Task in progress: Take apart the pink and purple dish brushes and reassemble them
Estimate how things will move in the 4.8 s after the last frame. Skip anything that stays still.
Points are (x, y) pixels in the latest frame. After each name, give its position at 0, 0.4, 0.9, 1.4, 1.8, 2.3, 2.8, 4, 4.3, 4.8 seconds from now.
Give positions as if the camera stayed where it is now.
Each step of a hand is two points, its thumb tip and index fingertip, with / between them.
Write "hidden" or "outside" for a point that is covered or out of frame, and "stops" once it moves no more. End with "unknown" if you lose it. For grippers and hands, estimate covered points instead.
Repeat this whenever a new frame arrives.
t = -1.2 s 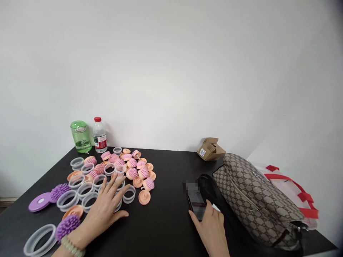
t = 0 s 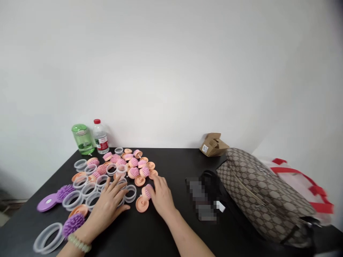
pink bristle brush head: (147, 191) (148, 193) (147, 193) (156, 183) (151, 194) (151, 205) (149, 214) (154, 198) (155, 198) (148, 202)
clear plastic brush body: (129, 193) (129, 193) (131, 192) (135, 191) (137, 198) (136, 207) (135, 212) (142, 201) (142, 202) (137, 207)
left hand: (128, 203)/(130, 191) (129, 200)/(129, 191) (128, 208)/(136, 185) (133, 196)/(140, 184) (140, 204)/(140, 190) (145, 219)/(143, 198) (143, 219)/(142, 203) (139, 212)/(140, 192) (139, 214)/(140, 190) (146, 213)/(144, 192)
right hand: (150, 186)/(149, 177) (155, 182)/(152, 182) (147, 198)/(143, 185) (153, 186)/(154, 177) (147, 201)/(152, 183) (147, 221)/(147, 196) (147, 217)/(145, 210) (149, 202)/(149, 191) (150, 201)/(149, 192) (148, 206)/(147, 195)

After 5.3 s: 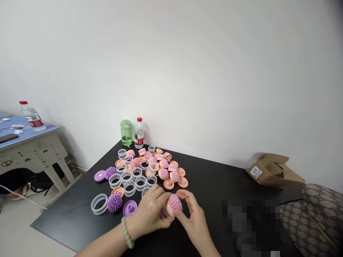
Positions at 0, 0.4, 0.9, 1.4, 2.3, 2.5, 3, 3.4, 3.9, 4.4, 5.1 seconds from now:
pink bristle brush head: (174, 205) (153, 189) (161, 196) (162, 198) (161, 197) (161, 198) (163, 199) (166, 206) (163, 200) (165, 200) (208, 172)
clear plastic brush body: (166, 211) (164, 189) (172, 198) (173, 201) (171, 202) (171, 202) (174, 203) (177, 208) (174, 201) (174, 200) (206, 177)
peach round brush cap: hidden (169, 207) (180, 200) (178, 201) (177, 203) (177, 205) (180, 206) (182, 208) (179, 202) (178, 199) (204, 179)
left hand: (170, 210)/(175, 197) (164, 197)/(159, 182) (172, 210)/(166, 190) (172, 214)/(166, 192) (171, 208)/(164, 199) (171, 204)/(165, 200) (173, 216)/(167, 196) (176, 222)/(173, 200) (174, 217)/(169, 194) (176, 211)/(169, 193) (167, 214)/(175, 194)
right hand: (177, 205)/(178, 194) (171, 215)/(168, 197) (179, 206)/(178, 189) (177, 208)/(178, 192) (178, 209)/(175, 196) (181, 209)/(174, 200) (179, 208)/(177, 194) (178, 200)/(174, 200) (176, 205)/(174, 192) (175, 206)/(173, 188) (204, 175)/(208, 175)

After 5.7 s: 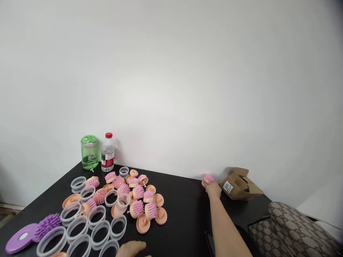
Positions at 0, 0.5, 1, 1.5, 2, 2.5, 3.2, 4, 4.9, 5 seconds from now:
clear plastic brush body: (199, 197) (208, 188) stops
pink bristle brush head: (151, 210) (151, 210) (149, 218) (158, 237) outside outside outside outside outside outside
clear plastic brush body: (109, 251) (109, 251) (109, 251) (112, 253) outside outside outside outside outside outside

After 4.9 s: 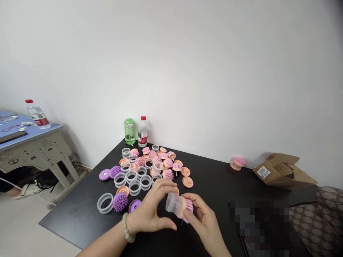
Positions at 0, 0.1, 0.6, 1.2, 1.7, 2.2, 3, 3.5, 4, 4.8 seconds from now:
pink bristle brush head: (186, 207) (186, 207) (178, 209) (164, 190) (163, 193) (165, 196) (168, 193) (169, 193) (166, 196) (195, 180)
clear plastic brush body: (174, 203) (174, 204) (168, 209) (171, 201) (174, 199) (175, 200) (174, 200) (177, 196) (175, 199) (196, 188)
peach round brush cap: (174, 191) (174, 191) (174, 191) (175, 191) (181, 200) (181, 203) (180, 206) (181, 198) (180, 201) (197, 191)
left hand: (179, 228)/(180, 195) (177, 220)/(177, 193) (176, 213)/(181, 199) (172, 203)/(166, 180) (173, 206)/(166, 184) (176, 209)/(169, 190) (173, 202)/(169, 196) (175, 205)/(169, 188) (176, 211)/(170, 190) (174, 209)/(172, 186)
right hand: (182, 207)/(181, 199) (181, 209)/(181, 199) (177, 208)/(178, 198) (176, 196)/(172, 184) (180, 205)/(181, 188) (177, 208)/(181, 194) (176, 212)/(177, 194) (178, 207)/(179, 184) (177, 206)/(178, 190) (194, 189)/(195, 181)

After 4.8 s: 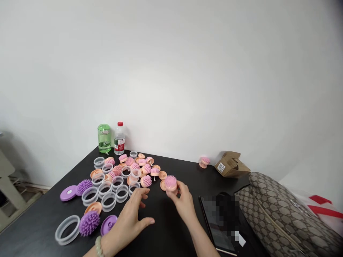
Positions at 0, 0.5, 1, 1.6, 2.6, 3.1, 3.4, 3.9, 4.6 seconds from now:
pink bristle brush head: (170, 183) (195, 163) stops
clear plastic brush body: (172, 190) (194, 166) stops
peach round brush cap: (173, 193) (192, 168) stops
pink bristle brush head: (146, 181) (146, 181) (146, 181) (144, 183) (165, 197) (158, 203) (159, 205) stops
clear plastic brush body: (134, 189) (134, 189) (134, 189) (133, 191) (146, 201) (147, 206) (147, 206) stops
left hand: (151, 217)/(150, 193) (150, 216)/(152, 194) (158, 222)/(160, 210) (129, 194)/(132, 191) (144, 210)/(149, 192) (151, 213)/(152, 198) (153, 216)/(153, 197) (154, 215)/(150, 200) (157, 224)/(151, 197)
right hand: (171, 192)/(171, 184) (194, 165)/(197, 165) (192, 163)/(195, 163) (147, 190)/(141, 179) (162, 201)/(165, 188) (155, 208)/(158, 194) (155, 210)/(157, 195) (154, 215)/(157, 196) (156, 207)/(155, 198)

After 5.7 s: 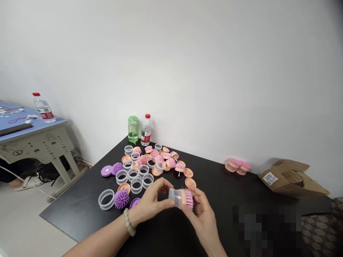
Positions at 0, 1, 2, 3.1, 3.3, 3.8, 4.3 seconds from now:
pink bristle brush head: (187, 199) (181, 202) (168, 194) (163, 190) stops
clear plastic brush body: (175, 198) (170, 200) (176, 205) (173, 194) stops
peach round brush cap: (190, 183) (190, 183) (190, 184) (180, 197) (179, 197) (180, 197) (181, 199)
left hand: (177, 202)/(174, 191) (173, 210)/(174, 194) (177, 212)/(173, 187) (177, 206)/(168, 186) (178, 207)/(169, 187) (177, 206)/(169, 186) (176, 201)/(169, 190)
right hand: (182, 202)/(187, 189) (178, 204)/(184, 190) (187, 185)/(194, 181) (177, 201)/(179, 188) (177, 201)/(180, 189) (178, 203)/(181, 190) (180, 203)/(181, 192)

